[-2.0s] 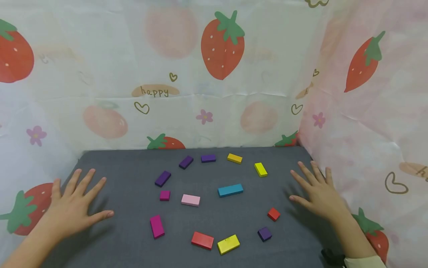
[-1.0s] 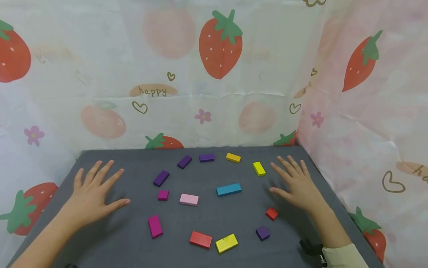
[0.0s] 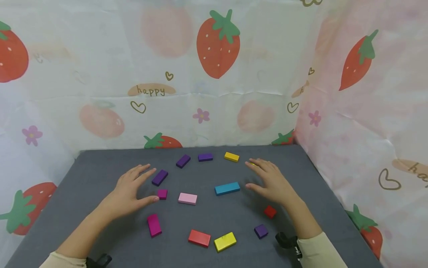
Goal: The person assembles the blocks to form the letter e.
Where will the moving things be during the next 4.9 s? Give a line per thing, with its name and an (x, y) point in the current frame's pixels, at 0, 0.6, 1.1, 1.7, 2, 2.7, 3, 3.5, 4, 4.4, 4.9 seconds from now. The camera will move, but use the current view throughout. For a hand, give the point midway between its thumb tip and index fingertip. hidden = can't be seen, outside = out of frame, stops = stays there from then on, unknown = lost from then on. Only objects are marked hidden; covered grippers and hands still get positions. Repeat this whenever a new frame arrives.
light pink block: (187, 199) (187, 199) (187, 199) (187, 199) (188, 199) (188, 199) (189, 198) (193, 192) (200, 182) stops
left hand: (158, 180) (178, 185) (188, 188) (192, 193) (193, 193) (193, 194) (193, 195) (196, 190) (202, 179) stops
right hand: (241, 172) (226, 175) (219, 177) (216, 184) stops

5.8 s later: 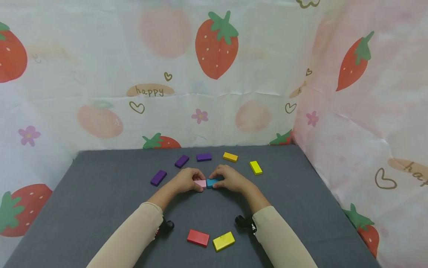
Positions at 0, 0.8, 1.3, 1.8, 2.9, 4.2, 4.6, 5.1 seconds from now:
right hand: (208, 179) (207, 180) (206, 179) (207, 178) (233, 164) (247, 164) stops

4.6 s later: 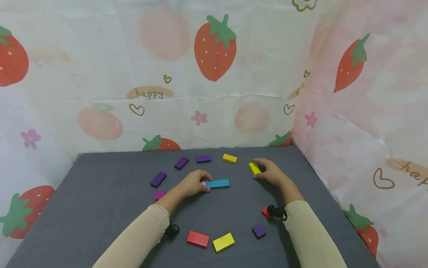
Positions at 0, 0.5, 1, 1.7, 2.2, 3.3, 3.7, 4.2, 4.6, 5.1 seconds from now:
narrow lemon-yellow block: (255, 169) (255, 169) (255, 168) (245, 166) (236, 168) (229, 173) stops
right hand: (247, 165) (247, 165) (247, 165) (238, 163) (229, 165) (223, 169) stops

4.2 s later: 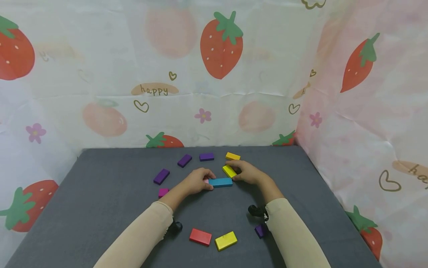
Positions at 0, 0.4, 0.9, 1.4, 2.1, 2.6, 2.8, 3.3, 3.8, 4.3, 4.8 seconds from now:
right hand: (224, 168) (224, 168) (224, 168) (224, 169) (225, 169) (229, 152) (229, 152) (228, 154) (228, 154) (227, 154) (221, 154)

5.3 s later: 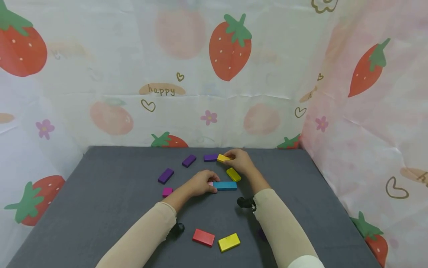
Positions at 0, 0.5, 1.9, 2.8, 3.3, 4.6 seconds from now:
golden-yellow block: (223, 159) (220, 162) (219, 166) stops
right hand: (220, 157) (216, 160) (215, 164) (215, 164) (217, 162) (226, 173)

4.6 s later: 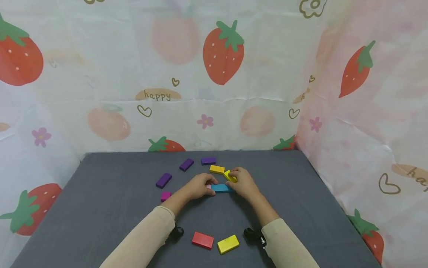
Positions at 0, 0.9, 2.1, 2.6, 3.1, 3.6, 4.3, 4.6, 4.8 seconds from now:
left hand: (213, 184) (213, 184) (214, 184) (208, 167) (202, 157) stops

